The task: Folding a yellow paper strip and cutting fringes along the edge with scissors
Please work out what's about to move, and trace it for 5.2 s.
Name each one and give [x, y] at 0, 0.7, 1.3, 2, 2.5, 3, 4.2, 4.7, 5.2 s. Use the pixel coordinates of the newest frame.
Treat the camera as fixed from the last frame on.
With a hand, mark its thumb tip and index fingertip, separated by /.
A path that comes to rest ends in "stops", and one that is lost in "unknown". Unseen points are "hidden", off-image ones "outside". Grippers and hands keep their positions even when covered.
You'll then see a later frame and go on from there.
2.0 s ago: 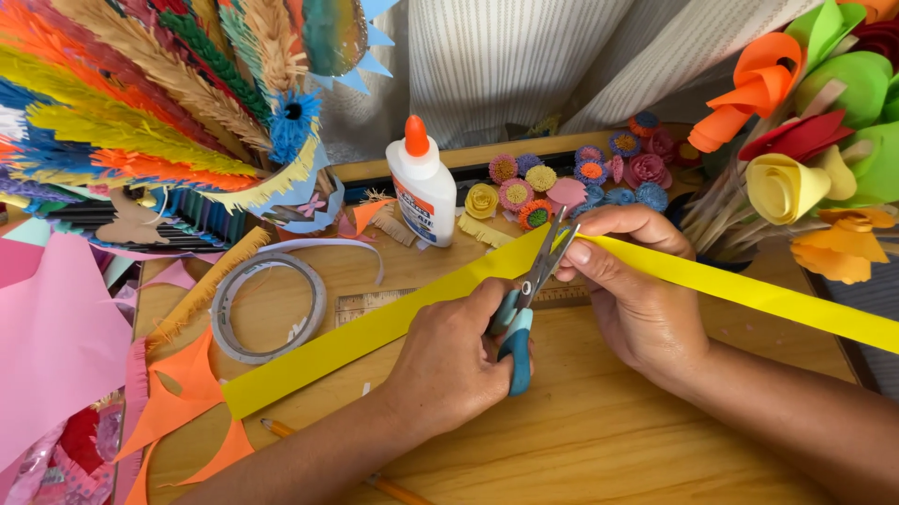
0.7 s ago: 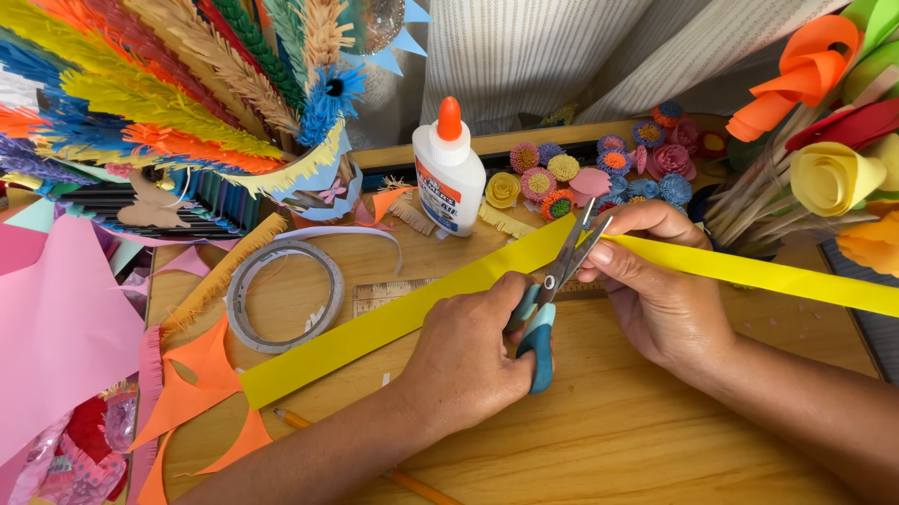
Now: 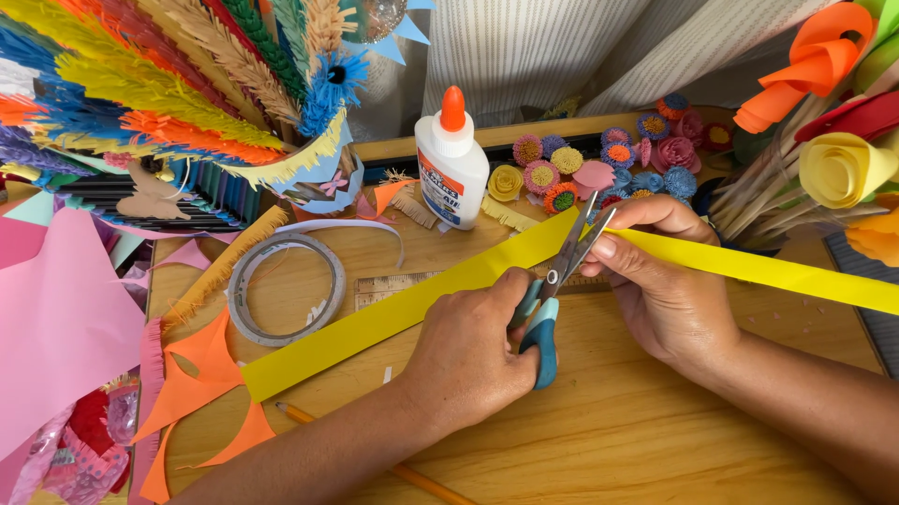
folded yellow paper strip: [751, 267] [747, 265] [750, 268] [752, 269] [765, 275] [768, 278] [765, 279] [762, 283] [762, 289]
left hand: [527, 344]/[525, 315] [523, 343]/[516, 319] [523, 345]/[519, 321] [527, 355]/[523, 326] [542, 361]/[521, 335] [523, 351]/[522, 328] [544, 364]/[528, 334] [537, 356]/[534, 326] [534, 360]/[524, 334]

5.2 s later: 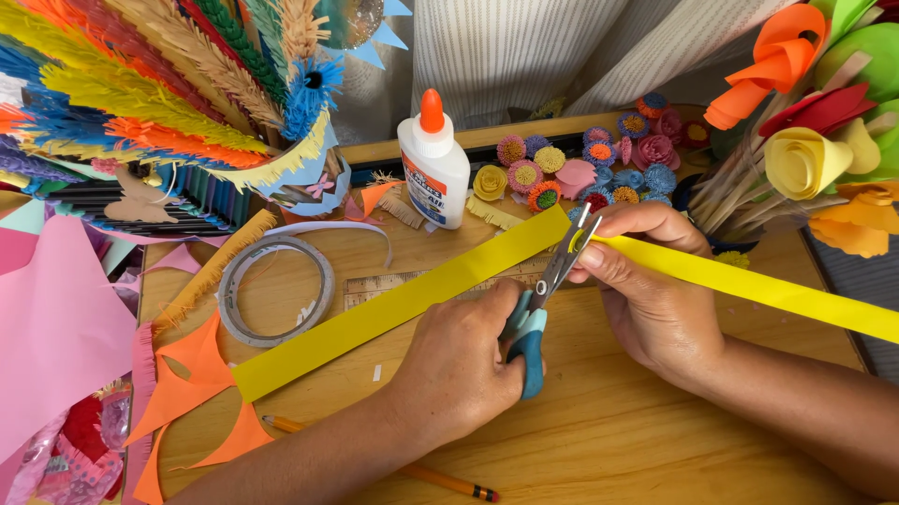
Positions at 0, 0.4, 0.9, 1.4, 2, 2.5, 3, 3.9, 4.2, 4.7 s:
left hand: [524, 358]/[514, 333] [530, 356]/[515, 332] [532, 357]/[516, 329] [530, 354]/[517, 330] [539, 359]/[514, 336] [540, 366]/[517, 336] [543, 367]/[517, 339] [537, 362]/[514, 329] [539, 359]/[517, 332] [545, 365]/[521, 333]

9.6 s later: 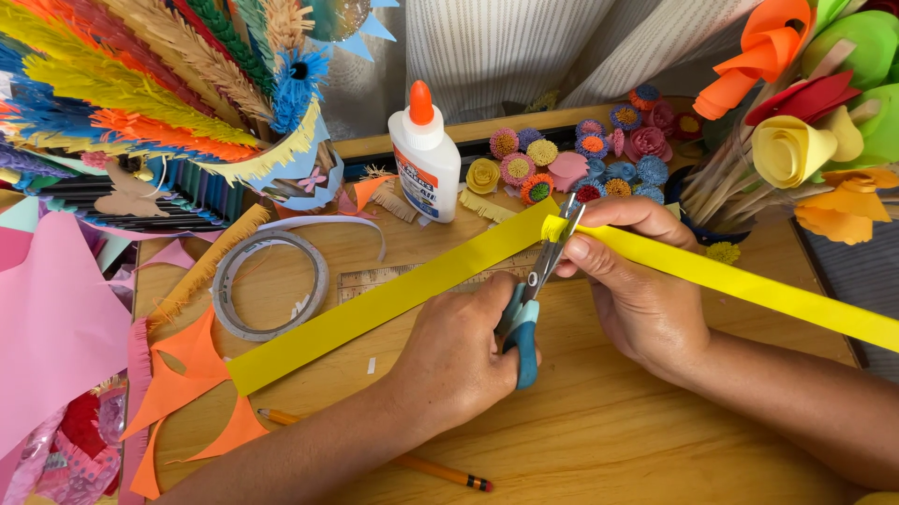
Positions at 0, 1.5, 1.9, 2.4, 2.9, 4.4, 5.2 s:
folded yellow paper strip: [728, 279] [727, 281] [727, 280] [720, 277] [707, 271] [714, 256] [711, 251]
left hand: [529, 349]/[511, 323] [533, 354]/[520, 316] [529, 355]/[517, 318] [528, 352]/[513, 322] [528, 351]/[513, 325] [532, 344]/[517, 320] [525, 336]/[523, 309]
right hand: [574, 249]/[584, 226] [571, 252]/[583, 226] [569, 251]/[583, 224] [570, 251]/[585, 224] [567, 248]/[579, 220] [573, 234]/[584, 214] [570, 230]/[582, 213]

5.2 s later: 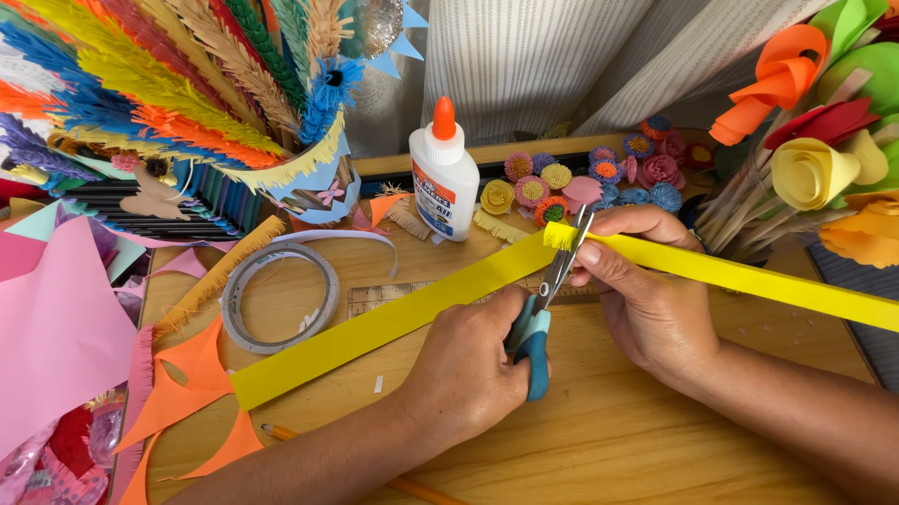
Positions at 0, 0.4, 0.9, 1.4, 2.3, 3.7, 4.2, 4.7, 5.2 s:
folded yellow paper strip: [728, 275] [725, 274] [728, 277] [727, 280] [728, 289] [733, 294] [740, 297] stops
left hand: [536, 359]/[535, 331] [542, 369]/[529, 342] [545, 373]/[531, 343] [546, 373]/[533, 341] [549, 381]/[528, 347] stops
right hand: [584, 251]/[596, 235] [583, 257]/[596, 242] [586, 260]/[599, 242] [585, 263]/[597, 246] [586, 272]/[597, 253] [584, 272]/[596, 251] [588, 277]/[597, 254] stops

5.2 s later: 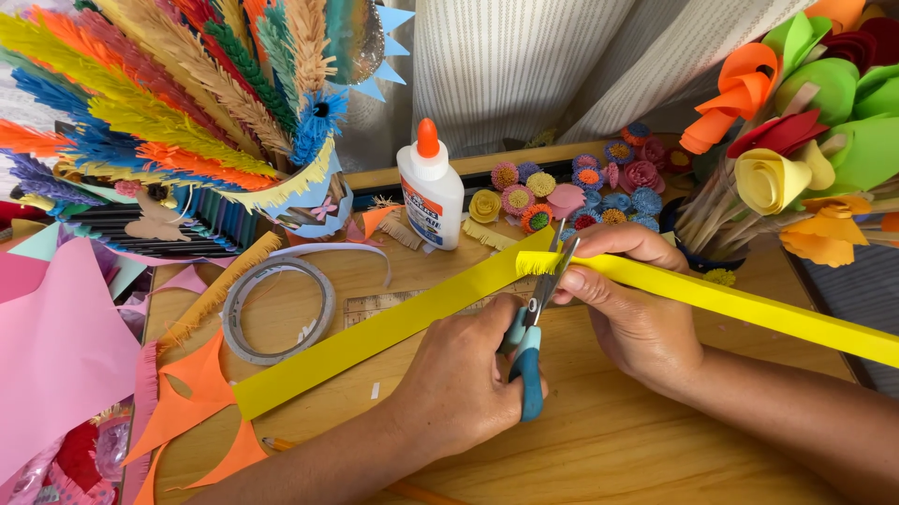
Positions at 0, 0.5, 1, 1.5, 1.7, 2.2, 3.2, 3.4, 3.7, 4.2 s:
teal-handled scissors: [532, 310] [531, 309] [531, 309] [530, 308] [530, 305] [529, 305] [526, 308] [531, 305] [551, 304] [591, 312]
folded yellow paper strip: [715, 297] [711, 298] [713, 299] [713, 303] [713, 305] [715, 307] [731, 291] [750, 300] [784, 309] [826, 316]
left hand: [538, 381]/[515, 346] [533, 381]/[520, 344] [533, 380]/[521, 343] [536, 380]/[520, 343] [521, 368]/[517, 340] [523, 369]/[518, 337] [528, 378]/[520, 337] [533, 376]/[521, 335] [556, 388]/[547, 325] [599, 410]/[571, 359]
right hand: [572, 281]/[581, 258] [570, 281]/[578, 258] [570, 279]/[579, 256] [566, 279]/[578, 257] [566, 273]/[579, 251] [565, 273]/[580, 252] [584, 256]/[590, 237] [583, 266]/[595, 243] [600, 264]/[615, 242] [640, 272]/[661, 244]

